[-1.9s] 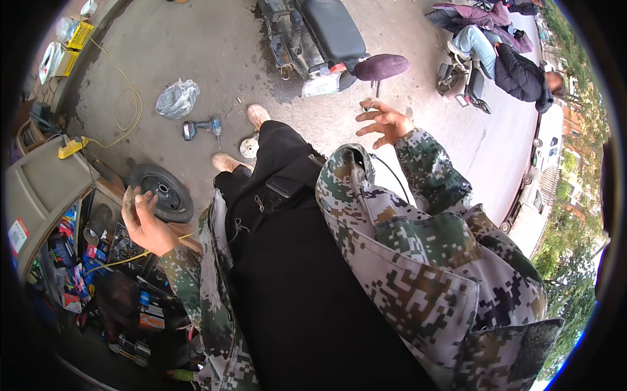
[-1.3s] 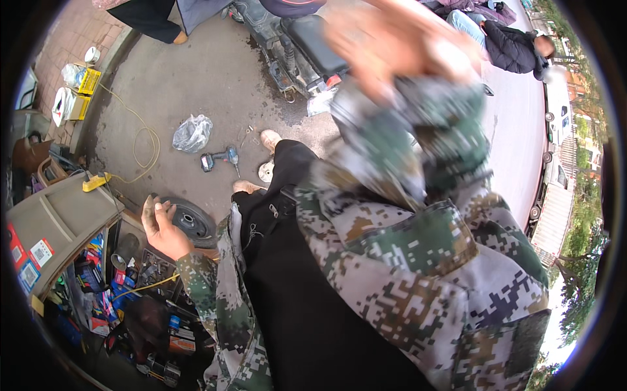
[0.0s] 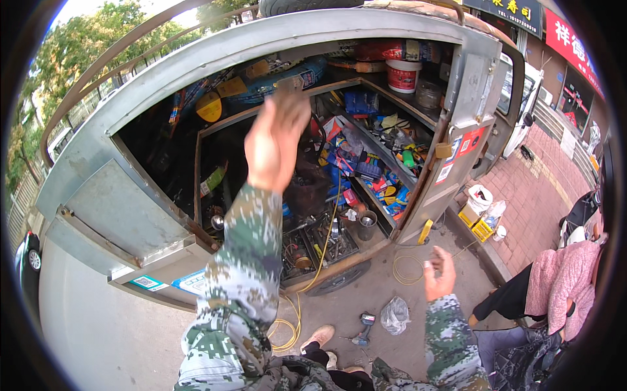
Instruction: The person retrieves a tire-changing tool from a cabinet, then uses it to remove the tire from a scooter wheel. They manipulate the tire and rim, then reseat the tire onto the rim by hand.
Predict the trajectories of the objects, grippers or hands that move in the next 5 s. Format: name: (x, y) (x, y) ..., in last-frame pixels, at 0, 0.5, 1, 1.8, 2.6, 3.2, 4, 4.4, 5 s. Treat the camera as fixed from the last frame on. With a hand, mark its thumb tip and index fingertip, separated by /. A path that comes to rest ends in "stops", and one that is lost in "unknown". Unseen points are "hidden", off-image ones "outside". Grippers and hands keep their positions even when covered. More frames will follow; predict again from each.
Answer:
right hand: (430, 269)/(437, 253) (408, 295)/(416, 280) (390, 299)/(395, 286) (362, 282)/(359, 273) (322, 252)/(321, 244) (313, 237)/(316, 218) (309, 245)/(310, 229) (324, 249)/(324, 238) (339, 238)/(336, 229)

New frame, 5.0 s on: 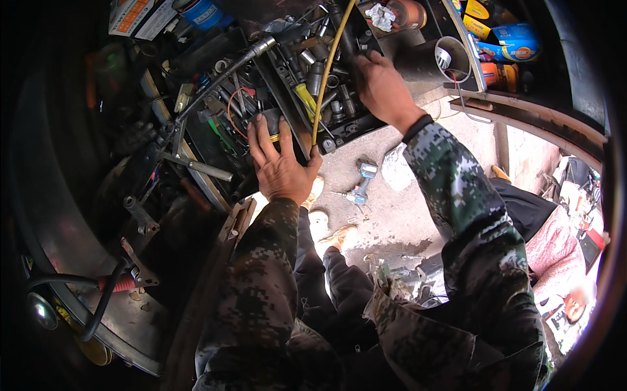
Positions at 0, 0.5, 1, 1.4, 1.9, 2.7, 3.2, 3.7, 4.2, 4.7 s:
yellow-handled pliers: (306, 100) (306, 100) (329, 50) (333, 40) stops
left hand: (314, 149)/(283, 119) (310, 148)/(280, 117) (306, 145)/(278, 115) stops
right hand: (360, 80)/(353, 59) (320, 125)/(328, 110) (341, 69)/(349, 54) (351, 94)/(347, 88) (322, 100)/(317, 78) (314, 95)/(316, 92) (339, 71)/(337, 68) (356, 100)/(356, 91) (347, 89)/(346, 67) (327, 94)/(328, 78)

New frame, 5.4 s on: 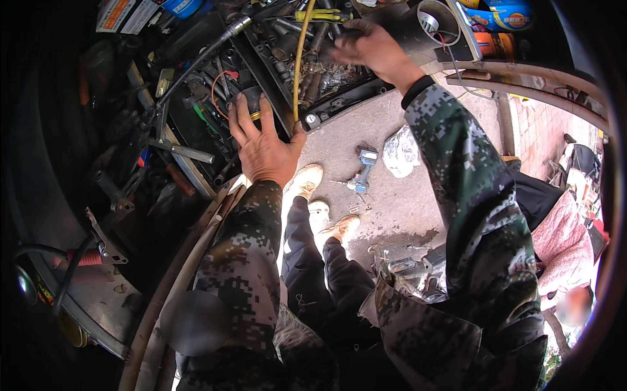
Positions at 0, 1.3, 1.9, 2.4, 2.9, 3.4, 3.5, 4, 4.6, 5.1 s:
right hand: (336, 41)/(336, 28) (332, 52)/(321, 49) (347, 63)/(328, 48) (395, 256)/(384, 240) (421, 288)/(419, 274) (402, 289)/(397, 276) (403, 282)/(397, 269) (398, 232)/(386, 215) (397, 254)/(389, 236) (400, 255)/(395, 240)

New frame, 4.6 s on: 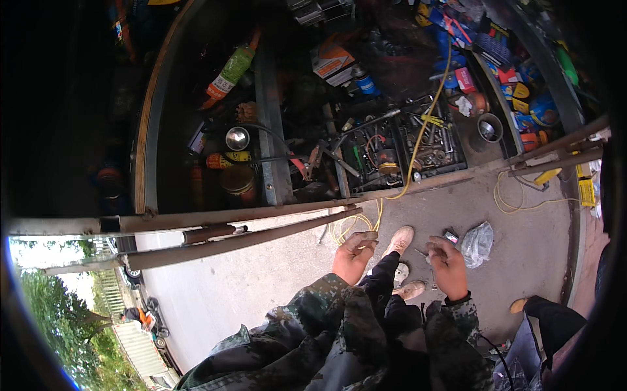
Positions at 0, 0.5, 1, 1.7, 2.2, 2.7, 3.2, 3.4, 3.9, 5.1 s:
clear plastic jar: hidden hidden hidden (397, 138) (399, 384) (332, 381) outside outside outside outside
bunch of green-handled small tools: hidden hidden hidden (376, 95) (413, 378) (328, 388) outside outside outside (295, 371)
left hand: (368, 247)/(372, 235) (344, 93)/(336, 83) (291, 94)/(287, 91) (383, 115)/(377, 107) outside (245, 387)/outside outside outside outside (297, 364)/(308, 377)
right hand: (432, 252)/(430, 239) (434, 266)/(434, 255) (435, 259)/(436, 249) (423, 333)/(431, 322) outside/(413, 375) outside outside outside outside outside

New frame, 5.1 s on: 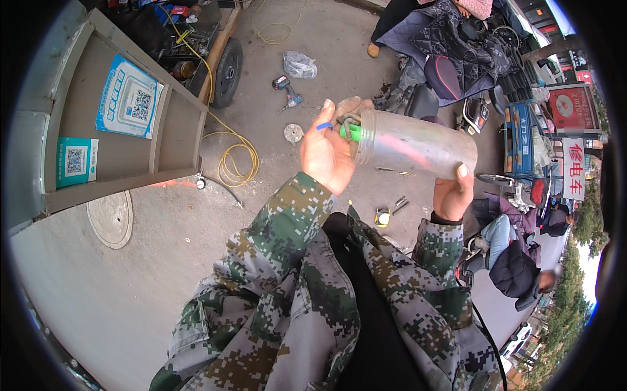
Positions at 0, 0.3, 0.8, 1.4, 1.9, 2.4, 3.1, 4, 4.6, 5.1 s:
clear plastic jar: (413, 145) (417, 161) (449, 157) (426, 181) (419, 169) (413, 183) (380, 164) (344, 107) (351, 82) (323, 50)
bunch of green-handled small tools: (353, 132) (346, 148) (363, 146) (369, 155) (350, 150) (361, 152) (358, 142) (327, 77) (343, 57) (319, 40)
left hand: (325, 103)/(355, 101) (325, 108)/(358, 106) (330, 103)/(364, 99) (335, 121)/(368, 118) (334, 119)/(359, 124) (324, 115)/(358, 117) (323, 131)/(326, 95) (324, 54)/(314, 32) (355, 31)/outside (280, 36)/(283, 37)
right hand: (464, 168)/(461, 136) (476, 185)/(479, 135) (490, 192)/(490, 143) (475, 184)/(451, 155) (466, 209)/(483, 151) (466, 194)/(455, 166) (421, 187)/(404, 166) (382, 135)/(363, 112) (379, 104)/(343, 90) (355, 72)/(321, 69)

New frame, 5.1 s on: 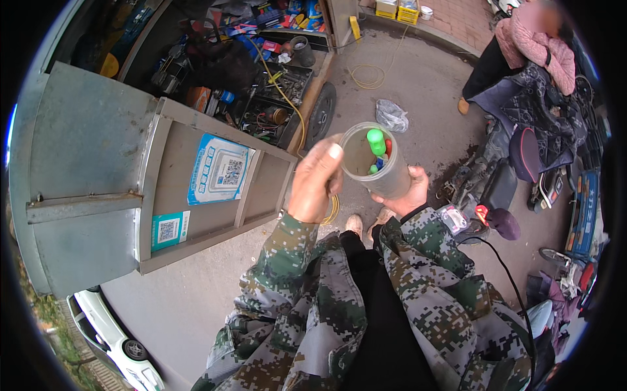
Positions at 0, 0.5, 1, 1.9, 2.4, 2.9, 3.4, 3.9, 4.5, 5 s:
clear plastic jar: (376, 161) (302, 141) (267, 108) (267, 108) (267, 108) hidden hidden hidden hidden hidden
bunch of green-handled small tools: (377, 145) (293, 149) (279, 105) (279, 105) hidden hidden hidden hidden hidden hidden
small metal valve tool: hidden hidden hidden (454, 225) (472, 281) (482, 246) hidden hidden hidden hidden
scooter wheel with black tire: (463, 223) (463, 223) (463, 223) (463, 223) (463, 223) (463, 223) (480, 223) (471, 221) (477, 222) (477, 222)
left hand: (334, 148)/(343, 137) (294, 158)/(296, 158) (309, 141)/(317, 147) (466, 207)/(461, 220) (446, 250)/(440, 248) (456, 209)/(454, 206) (461, 206)/(457, 206) (463, 197)/(461, 196) (459, 199)/(459, 198) (458, 200)/(459, 199)
right hand: (415, 168)/(384, 158) (414, 156)/(413, 151) (451, 190)/(448, 188) (457, 232)/(454, 233) (472, 283)/(468, 283) (480, 249)/(477, 247) (462, 231)/(463, 230) (420, 258)/(431, 260) (425, 255)/(425, 256) (454, 231)/(459, 235)

